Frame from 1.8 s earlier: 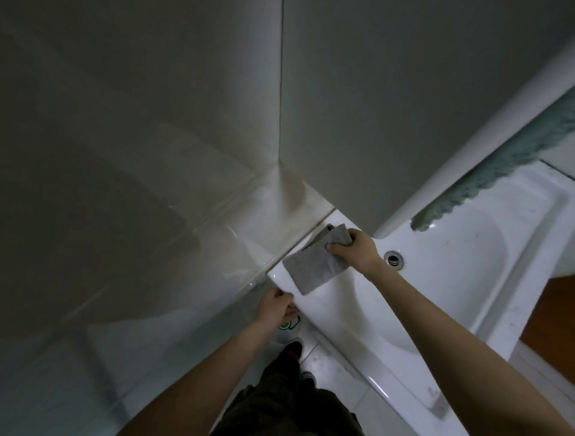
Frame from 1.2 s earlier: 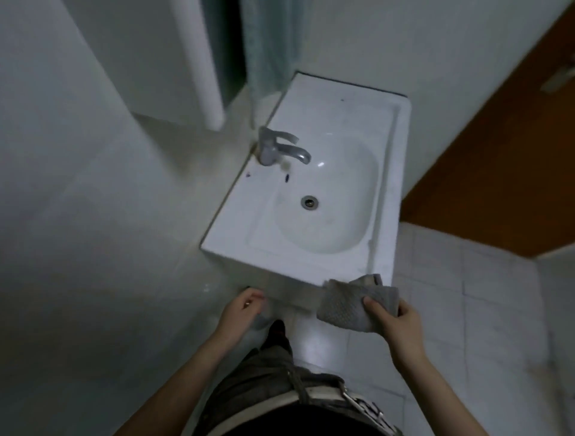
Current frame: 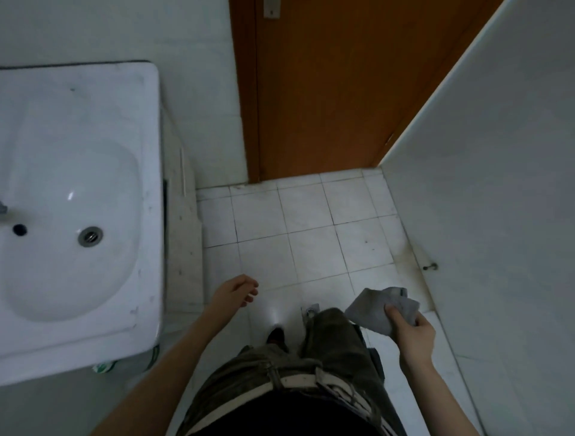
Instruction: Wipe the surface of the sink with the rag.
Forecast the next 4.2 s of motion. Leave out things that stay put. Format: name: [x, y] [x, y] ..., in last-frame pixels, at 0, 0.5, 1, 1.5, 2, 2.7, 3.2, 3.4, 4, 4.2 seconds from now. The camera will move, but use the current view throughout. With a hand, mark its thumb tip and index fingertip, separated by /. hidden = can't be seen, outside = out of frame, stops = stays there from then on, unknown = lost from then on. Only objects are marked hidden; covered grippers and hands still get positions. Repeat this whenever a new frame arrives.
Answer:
gray rag: [381, 309] [375, 167] [297, 105] [158, 41] [116, 93] [75, 129] [66, 132] [80, 116] [31, 140] [33, 107]
left hand: [248, 287]/[257, 290] [260, 214]/[268, 212] [228, 159]/[234, 157] [140, 123]/[132, 123] [130, 153]/[140, 163] [132, 156]/[136, 165] [134, 158]/[136, 165] [133, 155]/[136, 161] stops
right hand: [388, 308]/[392, 307] [377, 160]/[379, 163] [297, 99]/[299, 99] [155, 37]/[153, 33] [110, 88]/[109, 88] [79, 132]/[70, 128] [70, 136]/[53, 135] [87, 119]/[67, 120] [39, 138]/[22, 137] [44, 106]/[28, 104]

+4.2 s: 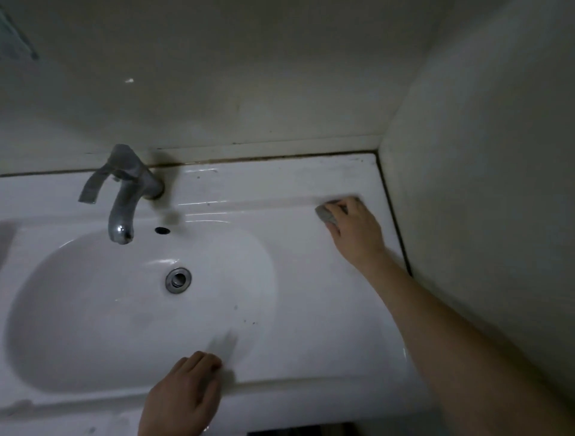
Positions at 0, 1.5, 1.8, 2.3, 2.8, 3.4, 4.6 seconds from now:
gray rag: [327, 214] [300, 334] [337, 335] [303, 350] [330, 235] [309, 241] [306, 169]
right hand: [331, 224]/[331, 208] [296, 339]/[289, 325] [331, 347]/[327, 323] [303, 363]/[294, 338] [331, 242]/[331, 230] [309, 247]/[309, 237] [303, 174]/[310, 162]

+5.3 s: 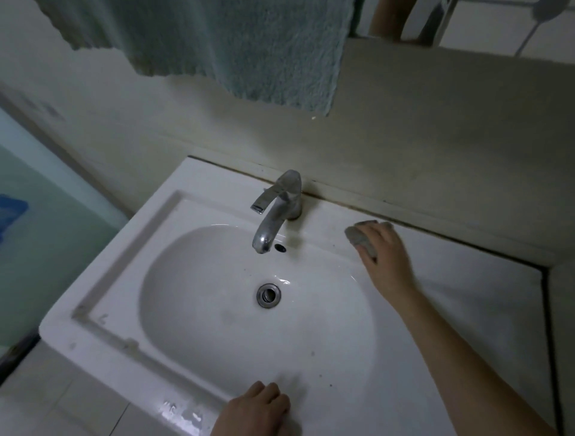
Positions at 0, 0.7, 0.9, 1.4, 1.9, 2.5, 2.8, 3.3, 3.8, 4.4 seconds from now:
gray rag: [360, 239] [409, 262] [354, 232] [486, 273] [506, 291] outside [515, 369] outside outside outside
left hand: [289, 432]/[279, 416] outside/[278, 424] outside/[277, 422] outside/[284, 415] [279, 431]/[284, 417] [289, 433]/[291, 420] [286, 429]/[288, 418] [284, 423]/[286, 424] [286, 420]/[285, 425] [284, 422]/[281, 425]
right hand: [361, 245]/[359, 228] [408, 269]/[414, 252] [353, 238]/[357, 229] [491, 283]/[493, 266] [508, 296]/[507, 285] outside [511, 370]/[511, 356] outside outside outside

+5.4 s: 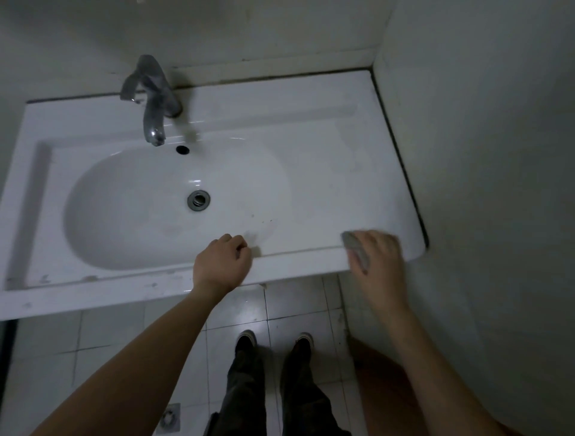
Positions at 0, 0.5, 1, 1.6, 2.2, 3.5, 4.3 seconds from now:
gray rag: [356, 248] [263, 268] [301, 254] [131, 286] [119, 288] [11, 298] [5, 203]
left hand: [241, 248]/[246, 251] [242, 247]/[242, 255] [229, 248]/[234, 241] [110, 300]/[111, 273] [110, 299]/[110, 273] outside outside
right hand: [354, 252]/[353, 235] [259, 268]/[262, 252] [295, 251]/[300, 241] [129, 292]/[129, 271] [121, 291]/[121, 273] [6, 301]/[16, 284] outside/[4, 198]

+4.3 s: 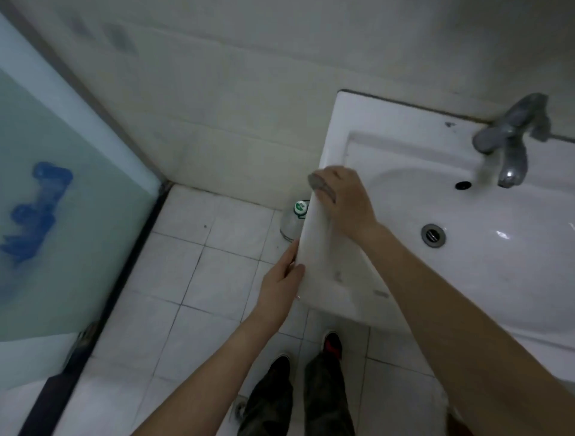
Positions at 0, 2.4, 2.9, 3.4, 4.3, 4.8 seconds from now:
gray rag: [321, 185] [359, 112] [354, 151] [354, 161] [347, 210] [414, 292]
right hand: [319, 188]/[318, 179] [361, 119]/[358, 112] [356, 154]/[351, 143] [354, 162]/[349, 160] [350, 217]/[340, 202] [411, 295]/[391, 291]

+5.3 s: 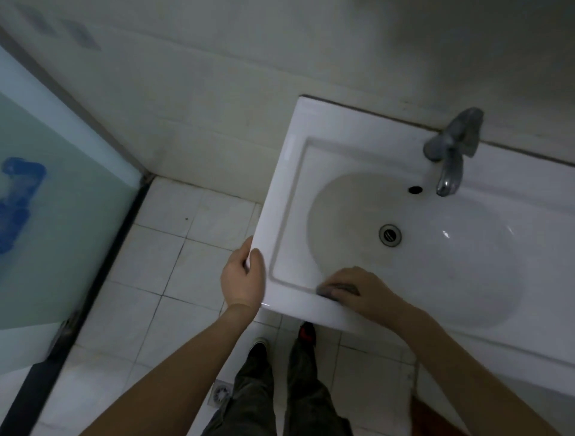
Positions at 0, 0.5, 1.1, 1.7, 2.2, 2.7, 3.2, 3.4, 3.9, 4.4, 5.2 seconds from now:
gray rag: [336, 290] [323, 288] [288, 264] [301, 211] [336, 289] [291, 274] [416, 312] [470, 325] [454, 287] [485, 237] [423, 262]
left hand: [254, 253]/[259, 236] [255, 254]/[262, 245] [254, 252]/[261, 235] [252, 251]/[258, 235] [276, 253]/[262, 238] [278, 254]/[263, 243] [350, 287]/[343, 272] [359, 297]/[347, 299] [360, 295]/[349, 291] [357, 294]/[346, 290] [354, 296]/[344, 292]
right hand: [325, 289]/[319, 291] [316, 287]/[307, 291] [283, 264]/[277, 255] [298, 213]/[295, 212] [328, 290]/[319, 293] [283, 271]/[279, 269] [407, 309]/[404, 314] [463, 320]/[454, 324] [455, 290]/[454, 289] [479, 261]/[479, 263] [421, 266]/[417, 264]

